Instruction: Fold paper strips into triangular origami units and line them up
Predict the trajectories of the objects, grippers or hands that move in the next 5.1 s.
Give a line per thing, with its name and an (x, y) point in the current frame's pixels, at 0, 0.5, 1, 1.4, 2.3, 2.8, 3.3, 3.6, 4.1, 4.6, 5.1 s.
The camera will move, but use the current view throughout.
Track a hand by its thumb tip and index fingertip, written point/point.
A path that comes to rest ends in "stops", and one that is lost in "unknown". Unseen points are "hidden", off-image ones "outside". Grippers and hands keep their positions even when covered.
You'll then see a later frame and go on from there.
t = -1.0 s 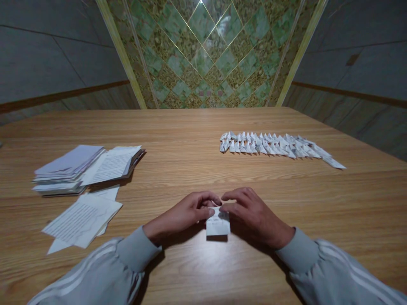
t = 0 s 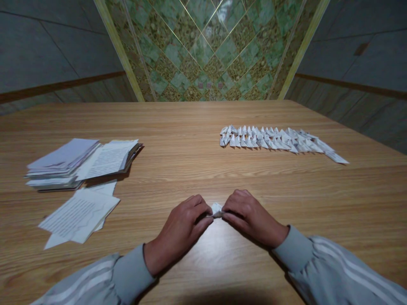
left hand: (212, 218)/(210, 220) (209, 219)/(208, 220) (209, 214)/(206, 219) (209, 211)/(205, 215) (216, 216)/(215, 214) (215, 211)/(217, 215) (209, 207)/(210, 213) (211, 208)/(210, 215) (218, 202)/(218, 209) (221, 206)/(216, 208) (221, 207)/(221, 207)
right hand: (221, 216)/(224, 219) (221, 216)/(223, 217) (220, 214)/(223, 216) (223, 212)/(227, 213) (220, 212)/(221, 210) (221, 211)/(225, 215) (226, 205)/(231, 216) (223, 213)/(224, 216) (227, 206)/(231, 214) (226, 204)/(224, 211) (224, 205)/(222, 202)

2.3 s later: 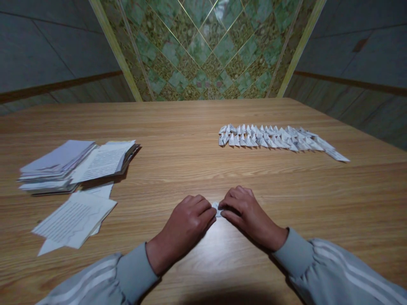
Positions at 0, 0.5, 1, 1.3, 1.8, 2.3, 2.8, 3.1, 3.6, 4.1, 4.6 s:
left hand: (216, 217)/(215, 215) (215, 212)/(217, 217) (208, 209)/(209, 215) (210, 209)/(209, 217) (217, 203)/(217, 210) (220, 207)/(216, 210) (221, 209)/(221, 208) (224, 218)/(214, 208) (225, 218)/(215, 205) (216, 207)/(212, 208) (215, 211)/(218, 211)
right hand: (220, 213)/(220, 211) (220, 213)/(225, 216) (226, 206)/(230, 217) (222, 214)/(224, 217) (226, 207)/(231, 215) (225, 205)/(224, 212) (224, 206)/(221, 203) (221, 209)/(217, 206) (224, 210)/(222, 203) (228, 210)/(217, 208) (224, 207)/(224, 198)

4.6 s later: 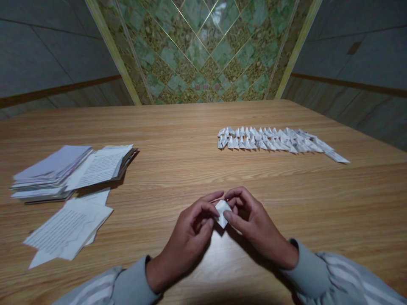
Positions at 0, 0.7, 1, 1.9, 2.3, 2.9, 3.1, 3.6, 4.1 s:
folded white paper boat: (222, 213) (219, 217) (220, 216) (222, 220) (222, 225) (220, 221) (220, 218) (222, 226) (222, 218)
left hand: (215, 217)/(218, 217) (225, 221)/(223, 227) (225, 224)/(223, 223) (225, 224)/(220, 227) (219, 210)/(218, 225) (220, 217)/(221, 224) (222, 220)/(221, 218) (222, 221)/(220, 230) (221, 218)/(218, 219)
right hand: (224, 212)/(224, 203) (221, 217)/(224, 220) (223, 212)/(225, 217) (223, 212)/(229, 223) (224, 211)/(231, 222) (221, 215)/(226, 220) (224, 213)/(229, 218) (224, 215)/(228, 224) (226, 208)/(230, 219)

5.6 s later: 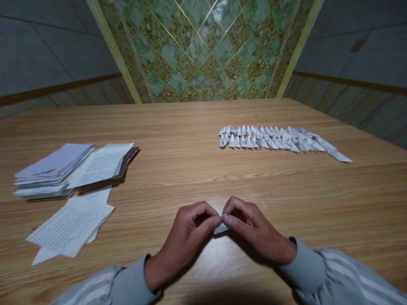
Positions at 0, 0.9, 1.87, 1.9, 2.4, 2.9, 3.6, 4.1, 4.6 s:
folded white paper boat: (221, 225) (222, 218) (223, 222) (223, 222) (221, 222) (220, 220) (217, 206) (219, 204) (223, 210)
left hand: (221, 217)/(218, 229) (219, 215)/(220, 224) (221, 218)/(222, 227) (222, 218)/(222, 227) (219, 215)/(221, 227) (219, 214)/(221, 226) (205, 200)/(204, 205) (202, 197)/(198, 201) (206, 205)/(204, 209)
right hand: (223, 216)/(228, 225) (226, 213)/(228, 219) (225, 214)/(227, 221) (225, 213)/(226, 220) (223, 215)/(225, 222) (224, 214)/(226, 222) (230, 207)/(231, 213) (237, 205)/(237, 205) (225, 215)/(232, 217)

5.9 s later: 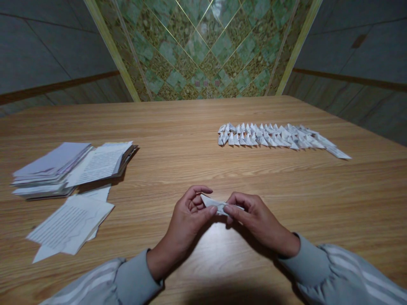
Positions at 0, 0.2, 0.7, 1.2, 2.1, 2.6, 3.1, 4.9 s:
folded white paper boat: (219, 206) (216, 203) (213, 203) (218, 203) (301, 153) (341, 159) hidden (332, 154)
left hand: (219, 208)/(209, 194) (215, 201)/(205, 189) (219, 206)/(208, 196) (217, 201)/(215, 206) (214, 204)/(215, 194) (214, 204)/(214, 196) (214, 204)/(214, 197) (127, 176)/(128, 168)
right hand: (224, 206)/(227, 218) (230, 198)/(228, 218) (224, 206)/(225, 222) (225, 207)/(229, 219) (309, 161)/(306, 166) (353, 164)/(356, 161) unknown

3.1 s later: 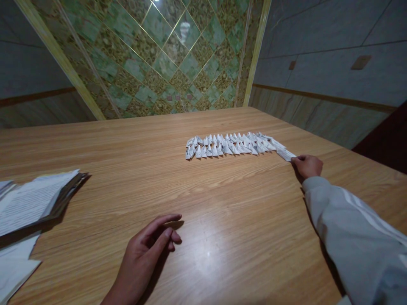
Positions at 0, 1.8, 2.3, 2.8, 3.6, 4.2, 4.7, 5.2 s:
printed white paper sheet: (31, 203) (31, 203) (11, 203) (63, 225) (171, 270) (175, 247) (176, 233) (178, 231)
left hand: (174, 228)/(178, 219) (59, 218)/(65, 206) (8, 224)/(10, 222) unknown

